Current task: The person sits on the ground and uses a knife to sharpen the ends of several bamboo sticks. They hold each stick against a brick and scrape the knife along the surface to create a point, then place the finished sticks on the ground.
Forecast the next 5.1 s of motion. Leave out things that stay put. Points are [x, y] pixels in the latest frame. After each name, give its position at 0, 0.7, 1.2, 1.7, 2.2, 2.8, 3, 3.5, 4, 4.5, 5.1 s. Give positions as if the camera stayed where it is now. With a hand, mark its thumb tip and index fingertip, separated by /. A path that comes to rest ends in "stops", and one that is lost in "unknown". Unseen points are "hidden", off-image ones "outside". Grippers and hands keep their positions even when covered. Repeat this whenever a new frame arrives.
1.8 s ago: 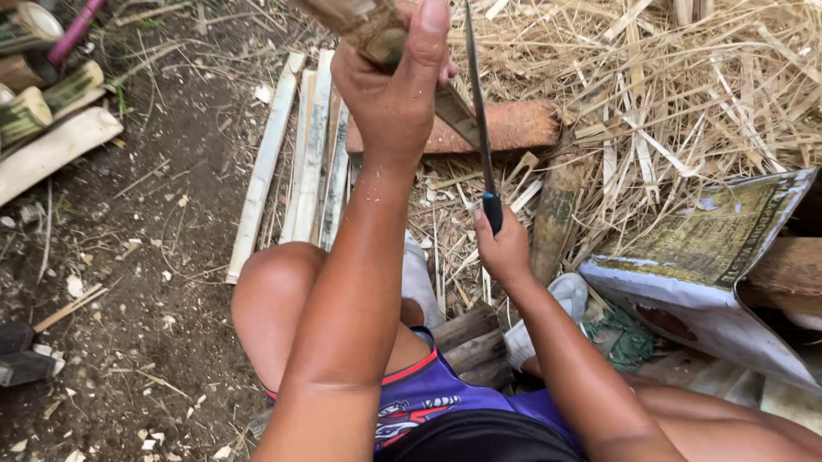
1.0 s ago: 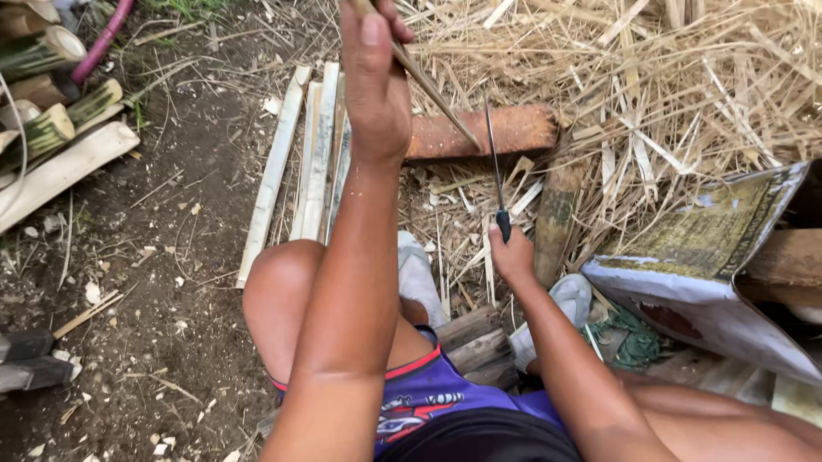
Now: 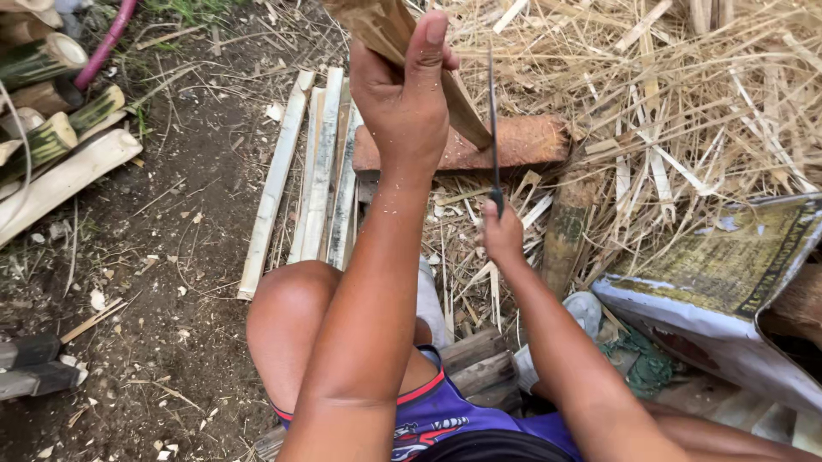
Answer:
knife with black and blue handle: [495, 139] [526, 126] [489, 135] [484, 140] [482, 152] [481, 161] [464, 134] [480, 154] [491, 153] [472, 159] [489, 157]
tan split bamboo slat: [430, 71] [393, 79] [404, 69] [432, 50] [426, 58] [402, 51] [422, 54] [401, 52] [374, 79] [359, 87] [398, 96]
left hand: [436, 32]/[426, 26] [428, 55]/[438, 74] [427, 41]/[436, 61] [448, 7]/[462, 49] [435, 22]/[452, 58] [434, 32]/[447, 66] [441, 31]/[453, 65] [438, 35]/[448, 69] [396, 63]/[409, 89] [404, 69]/[414, 93] [467, 89]/[466, 103]
right hand: [491, 201]/[492, 221] [518, 209]/[521, 201] [494, 195]/[504, 197] [490, 195]/[500, 200] [489, 211]/[501, 215] [490, 214]/[501, 217] [483, 215]/[494, 209] [479, 213]/[487, 213] [479, 216]/[490, 219] [476, 225]/[491, 219] [469, 217]/[477, 226]

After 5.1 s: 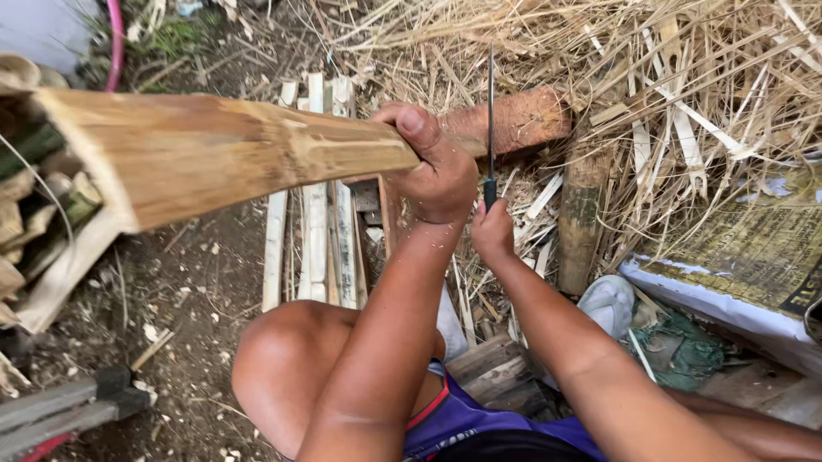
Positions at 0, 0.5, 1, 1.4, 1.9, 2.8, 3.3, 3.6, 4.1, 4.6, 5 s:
knife with black and blue handle: [491, 135] [497, 169] [507, 175] [517, 160] [497, 178] [546, 177] [485, 199] [465, 183] [469, 125] [452, 152] [460, 119]
tan split bamboo slat: [334, 146] [350, 181] [325, 175] [393, 225] stops
bamboo slat with dark stains: [344, 212] [344, 212] [344, 212] [344, 212] [308, 275] [463, 223] [517, 269] [493, 244] [423, 210] [406, 218] [410, 214]
left hand: [412, 114]/[420, 123] [305, 94]/[314, 101] [350, 206]/[340, 205] [373, 241]/[358, 232] [353, 260]/[333, 246] [439, 139]/[389, 91] [400, 244]/[425, 188] [370, 256]/[408, 225] [235, 198]/[296, 178] [229, 217]/[278, 180] [270, 224]/[309, 165]
right hand: [480, 205]/[491, 211] [511, 228]/[527, 227] [515, 246]/[539, 243] [505, 257]/[523, 249] [513, 245]/[532, 242] [550, 258]/[567, 249] [511, 315]/[523, 282] [500, 297]/[514, 274] [487, 232]/[503, 223] [489, 218]/[501, 208] [488, 243]/[503, 235]

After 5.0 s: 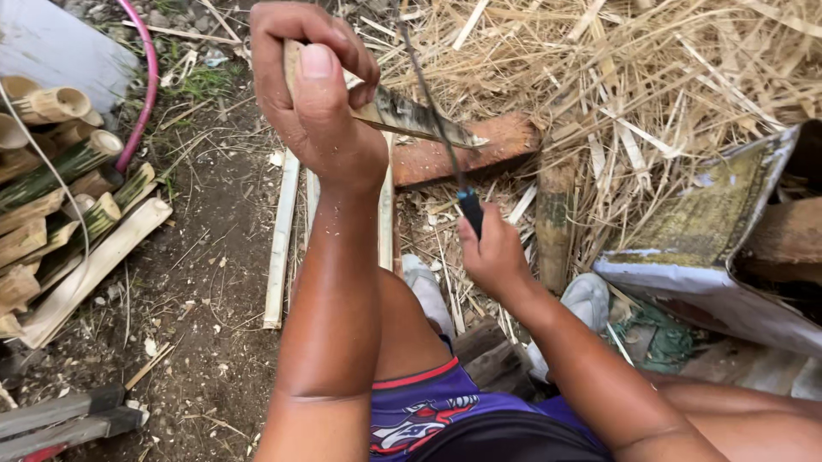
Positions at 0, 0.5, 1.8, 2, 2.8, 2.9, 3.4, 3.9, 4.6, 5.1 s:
knife with black and blue handle: [439, 128] [444, 121] [442, 105] [476, 142] [475, 148] [478, 141] [501, 188] [449, 155] [476, 151] [492, 168]
bamboo slat with dark stains: [388, 112] [414, 135] [357, 117] [363, 116] [370, 104] [360, 105] [351, 73] [371, 118] [347, 90] [350, 104]
left hand: [314, 57]/[333, 49] [363, 98]/[372, 95] [377, 118]/[378, 115] [351, 111]/[350, 105] [352, 94]/[354, 90] [334, 92]/[340, 92] [222, 2]/outside [273, 50]/[335, 47] [230, 32]/[302, 35] [223, 28]/[301, 29]
right hand: [464, 227]/[478, 225] [463, 226]/[475, 227] [460, 202]/[471, 189] [477, 192]/[493, 194] [475, 193]/[488, 192] [477, 202]/[493, 200] [506, 241]/[521, 237] [455, 218]/[467, 215] [475, 212]/[484, 215] [480, 221]/[493, 227]

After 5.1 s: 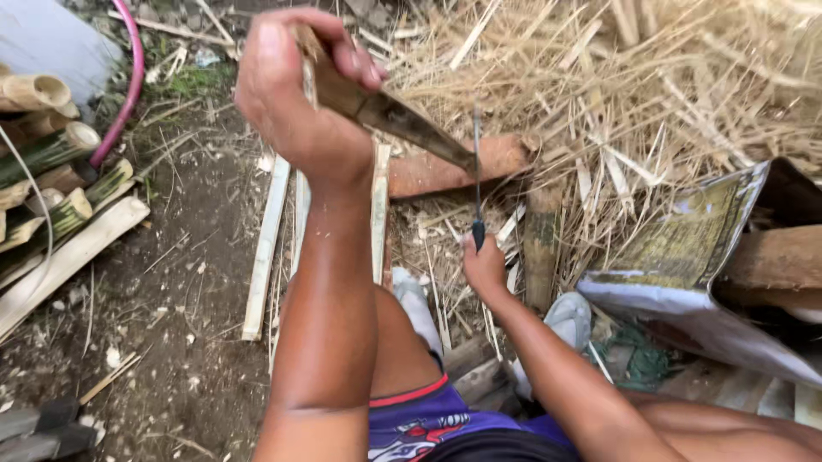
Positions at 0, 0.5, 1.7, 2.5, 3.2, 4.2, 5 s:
knife with black and blue handle: [478, 182] [464, 153] [461, 157] [470, 174] [467, 163] [462, 169] [460, 167]
bamboo slat with dark stains: [379, 110] [384, 126] [392, 120] [384, 103] [375, 109] [384, 108] [323, 101]
left hand: [264, 25]/[336, 35] [265, 45]/[349, 74] [343, 84]/[392, 88] [344, 56]/[374, 52] [320, 38]/[335, 40] [375, 67]/[378, 75] [329, 73]/[349, 84]
right hand: [464, 233]/[475, 239] [461, 228]/[470, 231] [462, 225]/[470, 232] [470, 228]/[480, 233] [472, 222]/[485, 227] [453, 208]/[464, 214] [454, 219]/[467, 219]

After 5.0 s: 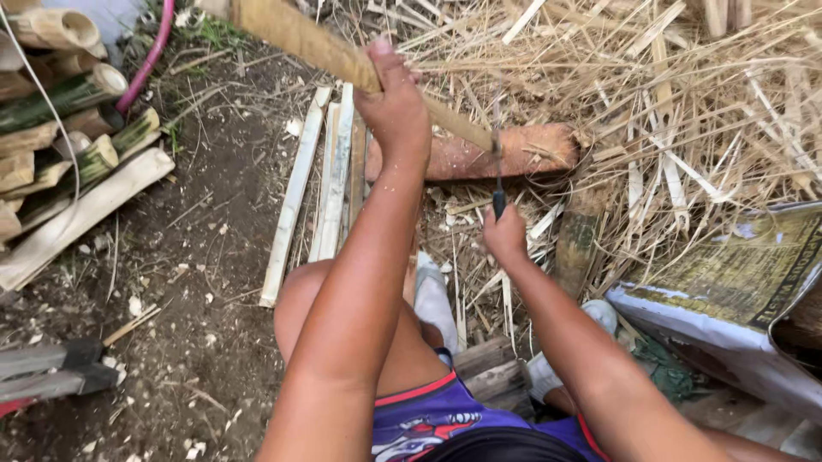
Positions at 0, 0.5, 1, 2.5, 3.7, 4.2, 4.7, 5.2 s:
knife with black and blue handle: [497, 160] [484, 210] [501, 200] [513, 217] [491, 189] [460, 142] [480, 216] [492, 165]
bamboo slat with dark stains: [372, 77] [371, 91] [378, 59] [466, 131] [418, 125] [427, 128] [419, 129] [395, 112]
left hand: [384, 47]/[402, 61] [378, 62]/[397, 77] [431, 79]/[421, 68] [458, 40]/[459, 35] [418, 76]/[429, 94] [430, 74]/[434, 95] [422, 77]/[425, 102] [388, 58]/[403, 88]
right hand: [483, 215]/[496, 216] [478, 223]/[488, 222] [499, 245]/[504, 251] [512, 272]/[528, 262] [484, 216]/[496, 225] [462, 234]/[469, 239] [472, 225]/[481, 231] [481, 206]/[493, 212]

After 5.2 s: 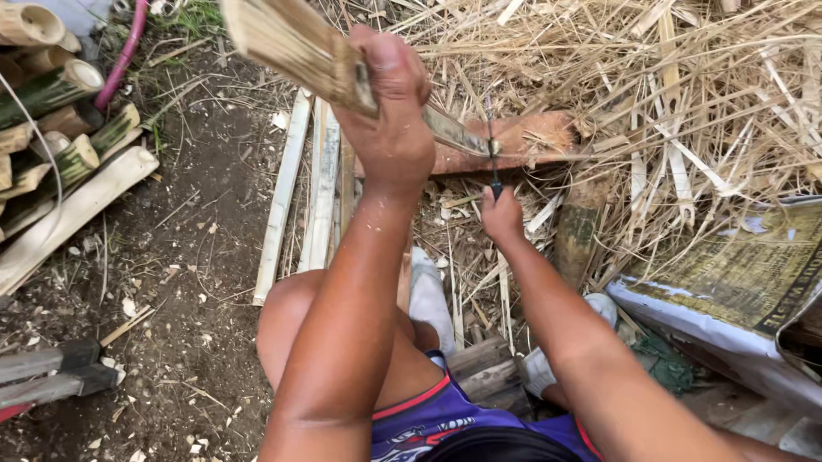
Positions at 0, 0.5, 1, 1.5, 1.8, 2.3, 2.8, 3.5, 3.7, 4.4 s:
knife with black and blue handle: [492, 148] [485, 172] [500, 189] [465, 126] [499, 181] [492, 119] [498, 143] [491, 153] [487, 141] [495, 129]
bamboo slat with dark stains: [392, 103] [378, 101] [420, 89] [420, 96] [415, 107] [441, 101] [423, 57] [427, 70] stops
left hand: [383, 48]/[400, 78] [371, 41]/[384, 67] [384, 4]/[405, 9] [340, 52]/[404, 23] [345, 57]/[397, 28] [399, 71]/[472, 58] [407, 27]/outside [423, 35]/[426, 30] [443, 28]/[442, 31] [458, 60]/[469, 75]
right hand: [481, 189]/[493, 195] [477, 204]/[491, 206] [497, 232]/[513, 232] [482, 226]/[487, 221] [490, 204]/[494, 217] [488, 222]/[493, 229] [500, 217]/[506, 220] [494, 216]/[500, 224] [483, 218]/[487, 223] [492, 211]/[498, 221]

